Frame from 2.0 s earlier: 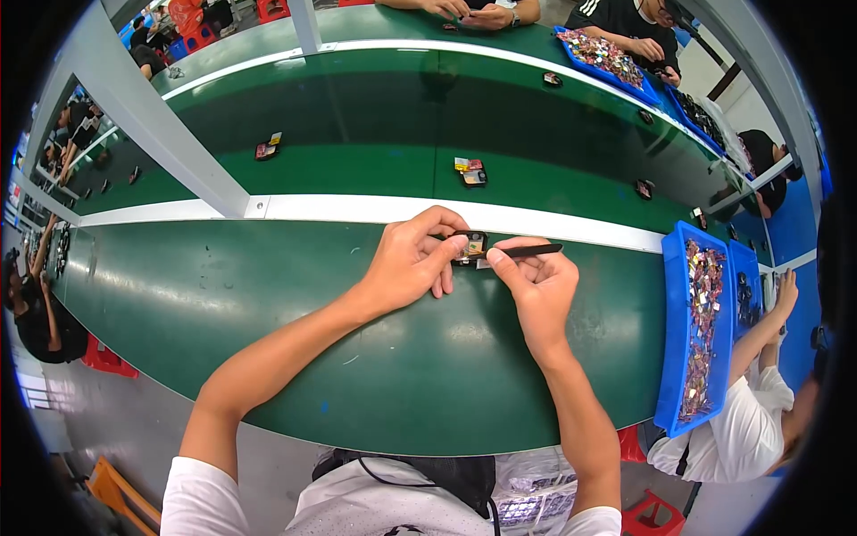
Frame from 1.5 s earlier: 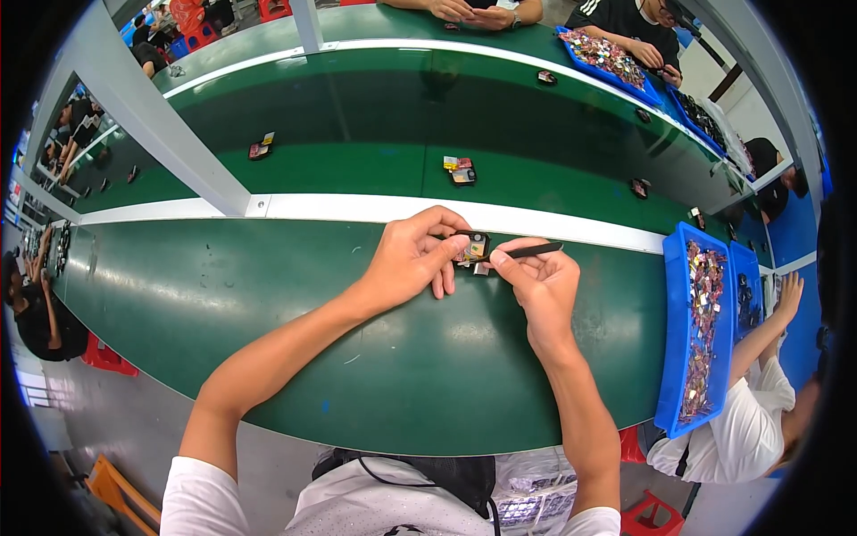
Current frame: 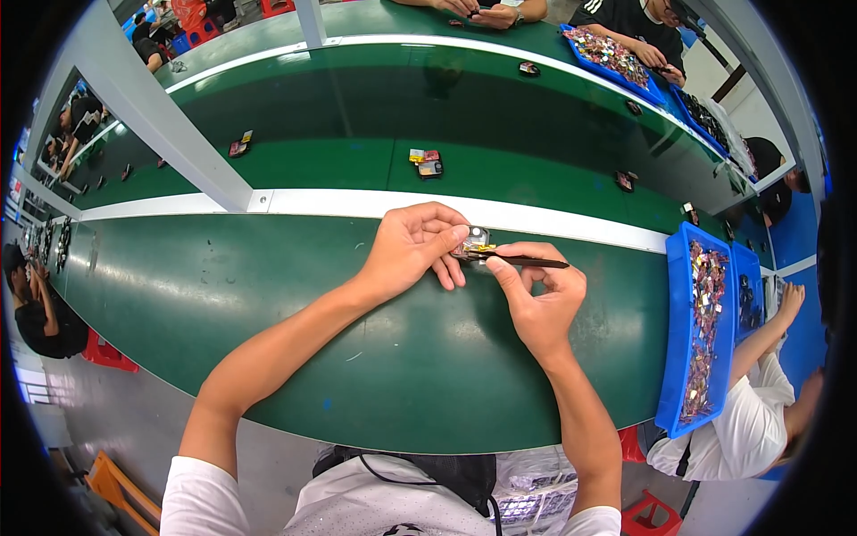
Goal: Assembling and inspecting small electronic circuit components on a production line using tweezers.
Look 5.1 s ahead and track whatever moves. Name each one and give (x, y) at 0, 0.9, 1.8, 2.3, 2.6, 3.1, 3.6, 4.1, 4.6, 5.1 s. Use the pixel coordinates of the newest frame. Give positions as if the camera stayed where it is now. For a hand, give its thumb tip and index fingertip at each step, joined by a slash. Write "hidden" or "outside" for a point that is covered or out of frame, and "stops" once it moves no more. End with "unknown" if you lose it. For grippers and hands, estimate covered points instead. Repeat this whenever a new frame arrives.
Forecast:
black tweezers: (522, 260) (515, 279) (556, 304) (552, 308) (552, 308) (548, 302) (539, 270) (522, 253) (523, 254) (530, 255)
small black circuit module: (475, 245) (480, 251) (311, 136) (280, 142) (253, 147) stops
small black circuit module: (428, 166) (428, 166) (428, 166) (428, 166) (362, 193) (358, 191) (471, 268) (465, 258) (474, 263) (465, 264)
left hand: (464, 229)/(468, 230) (472, 242)/(475, 233) (301, 121)/(292, 111) (365, 152)/(358, 151) (374, 159)/(364, 154) (362, 158)/(355, 156) (448, 223)/(450, 230) (456, 234)/(457, 238) (468, 256)/(479, 242) (462, 261)/(471, 241)
right hand: (494, 258)/(501, 256) (490, 269)/(493, 266) (534, 302)/(548, 297) (531, 308)/(544, 302) (529, 308)/(543, 301) (529, 301)/(541, 294) (518, 274)/(523, 264) (499, 257)/(505, 248) (499, 257)/(505, 249) (510, 255)/(515, 248)

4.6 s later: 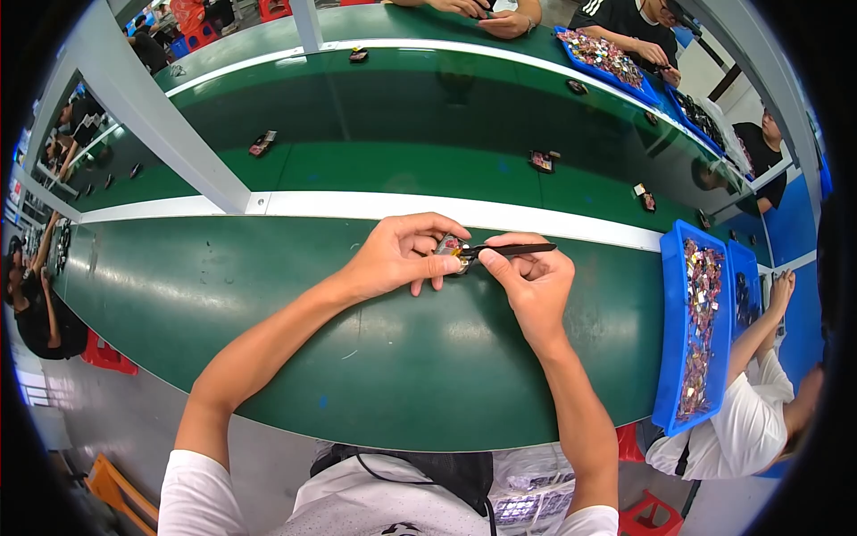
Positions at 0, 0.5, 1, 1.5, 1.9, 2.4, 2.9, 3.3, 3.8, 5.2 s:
black tweezers: (509, 249) (515, 249) (512, 249) (507, 249) (504, 250) (501, 255) (497, 260) (508, 254) (511, 250) (491, 272)
small black circuit module: (454, 253) (447, 255) (442, 251) (441, 259) (440, 263) (435, 268) (434, 277) (447, 267) (446, 257) (434, 248)
left hand: (454, 251)/(466, 238) (449, 256)/(458, 238) (447, 251)/(455, 234) (447, 244)/(453, 238) (445, 239)/(449, 243) (445, 253)/(448, 245) (443, 267)/(450, 248) (444, 259)/(457, 247) (442, 257)/(458, 236) (435, 230)/(450, 232)
right hand: (485, 252)/(491, 244) (495, 250)/(501, 243) (491, 253)/(498, 246) (489, 252)/(494, 245) (488, 257)/(491, 248) (483, 262)/(486, 253) (479, 269)/(478, 259) (491, 261)/(491, 252) (495, 254)/(496, 246) (464, 267)/(470, 261)

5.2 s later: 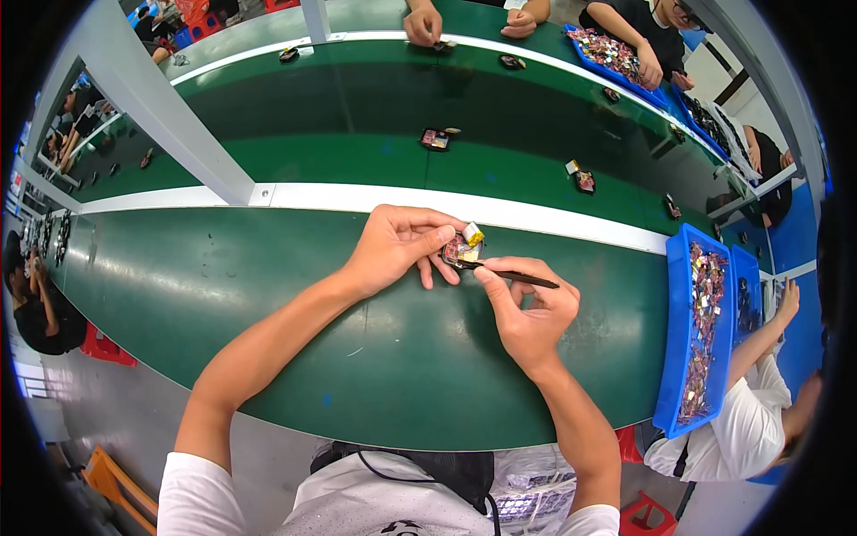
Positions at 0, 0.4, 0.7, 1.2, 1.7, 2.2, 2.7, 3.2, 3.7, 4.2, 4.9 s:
black tweezers: (512, 275) (507, 273) (504, 266) (489, 269) (487, 293) (486, 302) (494, 301) (515, 327) (504, 329) (505, 334) (493, 329)
small black circuit module: (461, 251) (457, 248) (452, 236) (437, 228) (441, 233) (451, 209) (457, 189) (513, 228) (490, 219) (473, 224) (430, 229)
left hand: (454, 229)/(468, 231) (450, 236)/(461, 230) (448, 232)/(460, 224) (442, 233)/(456, 223) (446, 239)/(458, 228) (452, 242)/(468, 224) (456, 232)/(475, 222) (473, 250)/(493, 237) (470, 248)/(488, 237) (472, 251)/(488, 236) (448, 236)/(464, 225)
right hand: (484, 269)/(491, 263) (480, 267)/(487, 261) (476, 261)/(483, 254) (464, 264)/(469, 257) (467, 273)/(460, 269) (480, 286)/(464, 269) (491, 290)/(475, 271) (510, 304)/(499, 299) (503, 308)/(486, 296) (506, 308)/(482, 302) (494, 313)/(477, 312)

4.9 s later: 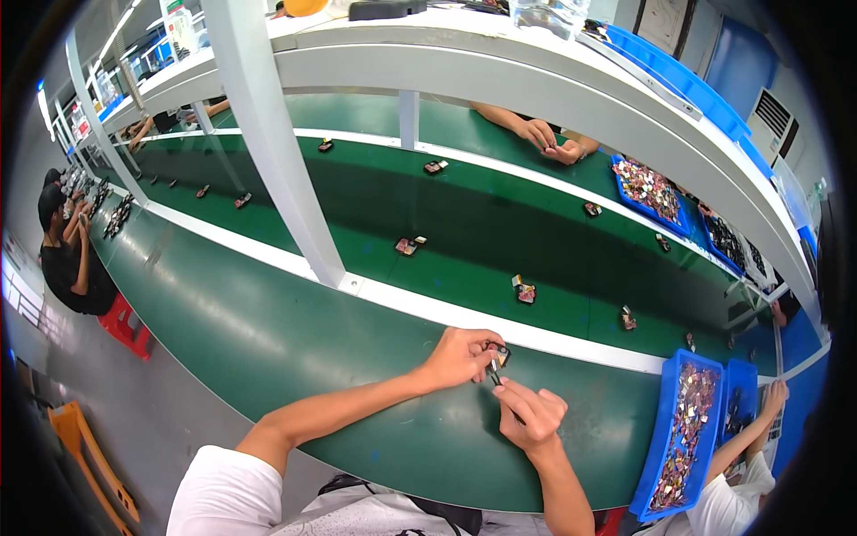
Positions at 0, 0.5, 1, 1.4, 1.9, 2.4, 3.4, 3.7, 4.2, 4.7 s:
black tweezers: (508, 399) (533, 394) (532, 391) (538, 361) (530, 362) (526, 355) (516, 367) stops
small black circuit module: (494, 356) (476, 284) stops
small black circuit module: (406, 247) (402, 247) (400, 247) (505, 346) (508, 333) (498, 333) (487, 336) stops
left hand: (492, 350)/(501, 345) (446, 248)/(437, 242) (398, 237)/(390, 238) (489, 343)/(490, 339) (491, 345)/(492, 342) (488, 341)/(489, 337) (483, 350)/(483, 345) (484, 352)/(483, 348) (486, 353)/(493, 345) (483, 350)/(492, 345)
right hand: (509, 392)/(502, 390) (523, 383)/(528, 382) (522, 381)/(528, 379) (523, 363)/(529, 358) (513, 362)/(519, 358) (512, 356)/(517, 352) (505, 367)/(511, 362) (506, 367)/(510, 363) (512, 367)/(517, 363) (501, 369)/(506, 367)

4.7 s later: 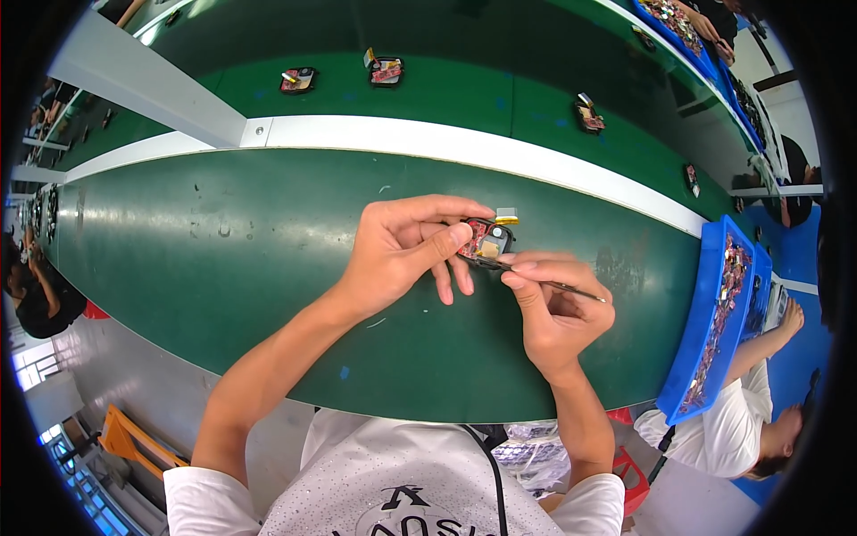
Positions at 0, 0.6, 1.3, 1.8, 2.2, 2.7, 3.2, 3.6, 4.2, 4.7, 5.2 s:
black tweezers: (544, 280) (543, 266) (536, 306) (531, 307) (586, 288) (597, 302) (598, 299) (591, 275) (583, 268) (588, 270) (586, 296)
small black circuit module: (487, 241) (481, 235) (482, 239) (521, 246) (447, 51) (226, 61) stops
small black circuit module: (386, 71) (386, 71) (386, 71) (386, 71) (386, 71) (308, 74) (348, 85) (533, 265) (555, 281) (570, 285) (569, 281)
left hand: (467, 231)/(487, 215) (467, 231)/(482, 213) (469, 232)/(481, 214) (497, 222)/(498, 203) (435, 59)/(434, 53) (317, 72)/(289, 94) (338, 81)/(330, 85) (496, 228)/(490, 220) (512, 244)/(508, 236) (514, 251)/(520, 233) (508, 242)/(521, 223)
right hand: (508, 270)/(520, 267) (510, 264)/(523, 256) (502, 281)/(507, 277) (524, 289)/(520, 285) (567, 274)/(587, 277) (574, 286)/(596, 287) (571, 290)/(592, 284) (568, 276)/(580, 265) (558, 268)/(564, 260) (563, 273)/(564, 263) (554, 284)/(566, 281)

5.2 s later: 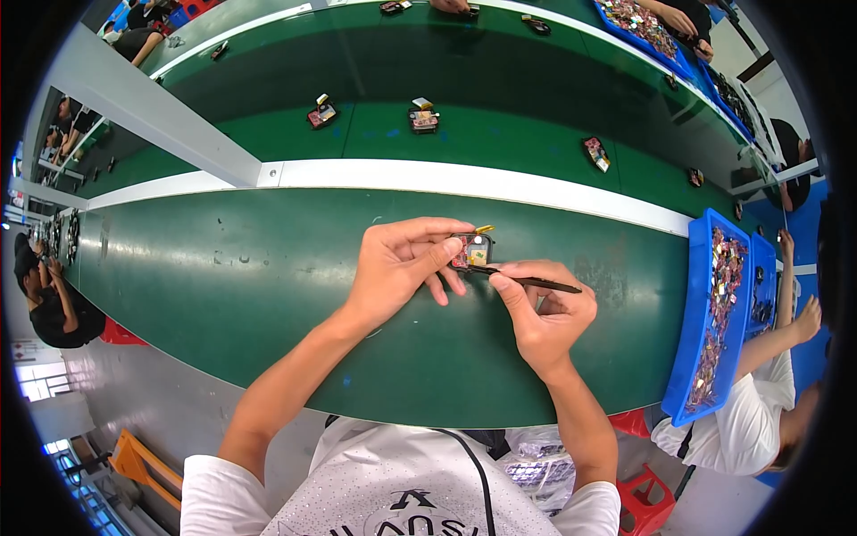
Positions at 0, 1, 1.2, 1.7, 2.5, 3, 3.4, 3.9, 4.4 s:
black tweezers: (528, 280) (518, 278) (515, 284) (508, 315) (544, 284) (536, 284) (534, 268) stops
small black circuit module: (471, 252) (462, 252) (465, 254) (469, 264) (449, 135) stops
small black circuit module: (423, 119) (423, 119) (423, 119) (423, 119) (356, 117) (359, 131) (472, 249) (479, 260) (476, 263)
left hand: (456, 242)/(470, 229) (452, 241)/(463, 227) (455, 245)/(465, 229) (464, 258)/(467, 239) (356, 107)/(337, 127) (357, 125)/(347, 137) (453, 229)/(454, 222) (464, 244)/(468, 230) (461, 242)/(467, 234)
right hand: (498, 273)/(507, 269) (493, 274)/(502, 266) (489, 282)/(497, 277) (487, 294)/(482, 293) (521, 276)/(534, 269) (510, 280)/(524, 269) (510, 267)/(518, 259) stops

